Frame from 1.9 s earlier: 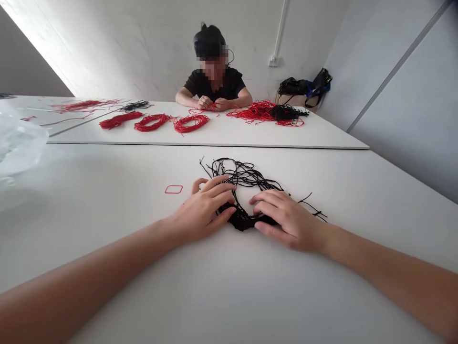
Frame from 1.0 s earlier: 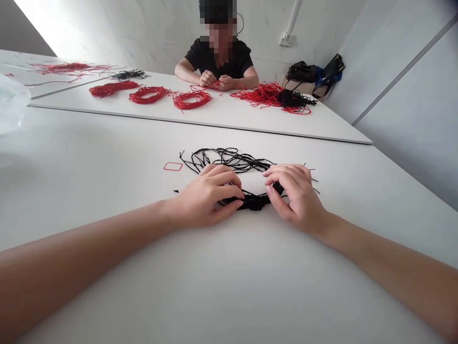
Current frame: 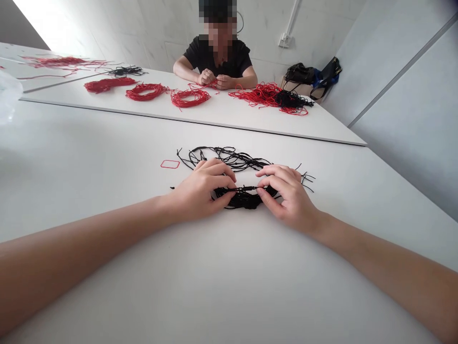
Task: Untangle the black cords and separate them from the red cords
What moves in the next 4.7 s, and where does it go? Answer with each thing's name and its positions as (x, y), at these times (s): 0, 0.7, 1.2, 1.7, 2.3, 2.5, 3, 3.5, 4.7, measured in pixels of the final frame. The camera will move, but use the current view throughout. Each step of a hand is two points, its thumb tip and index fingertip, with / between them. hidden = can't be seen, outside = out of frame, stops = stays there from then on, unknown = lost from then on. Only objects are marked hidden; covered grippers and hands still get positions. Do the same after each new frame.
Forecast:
left hand: (232, 192)/(235, 196) (234, 188)/(231, 185) (229, 188)/(233, 190) (229, 187)/(232, 190) (233, 184)/(235, 185) (231, 184)/(236, 185) (231, 195)/(234, 196) (223, 190)/(240, 170) (232, 196)/(234, 197)
right hand: (261, 190)/(260, 193) (261, 190)/(258, 192) (259, 197)/(255, 191) (257, 200)/(250, 198) (260, 190)/(254, 188) (257, 194)/(254, 194) (265, 190)/(259, 190) (259, 195)/(254, 195) (255, 195)/(256, 199)

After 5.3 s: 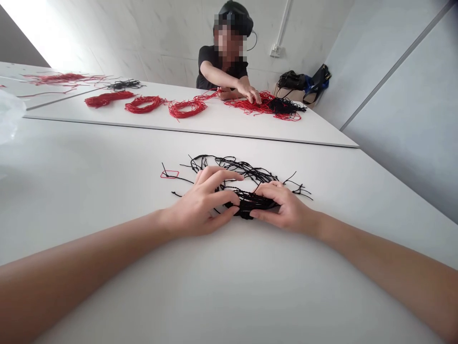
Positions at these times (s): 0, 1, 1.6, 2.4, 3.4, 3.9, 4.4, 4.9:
bundle of black cords: (246, 204) (243, 206) (241, 206) (245, 199) (245, 200) (248, 205) (245, 210) (243, 298)
left hand: (233, 206)/(237, 208) (227, 209)/(232, 210) (228, 206)/(227, 209) (227, 198)/(233, 199) (226, 199)/(234, 199) (236, 214)/(234, 210) (220, 219)/(235, 207) outside/(257, 321)
right hand: (251, 214)/(252, 208) (253, 210)/(253, 212) (254, 216)/(254, 212) (253, 213)/(253, 209) (252, 214)/(250, 208) (260, 209)/(260, 208) (272, 209)/(248, 191) (241, 294)/(254, 303)

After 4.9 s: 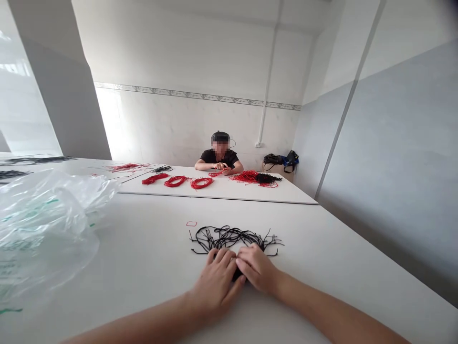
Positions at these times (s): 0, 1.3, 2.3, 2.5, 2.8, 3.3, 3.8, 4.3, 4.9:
bundle of black cords: (236, 262) (242, 273) (257, 282) (259, 283) (257, 277) (258, 277) stops
left hand: (242, 278)/(242, 273) (241, 297)/(238, 291) (244, 307)/(249, 299) (245, 305)/(251, 298) stops
right hand: (235, 260)/(242, 273) (244, 244)/(246, 251) (266, 220)/(265, 224) (261, 246)/(256, 250) (264, 239)/(264, 243) (271, 241)/(272, 245) (264, 247)/(257, 247) (265, 247)/(256, 249) (266, 255)/(258, 258)

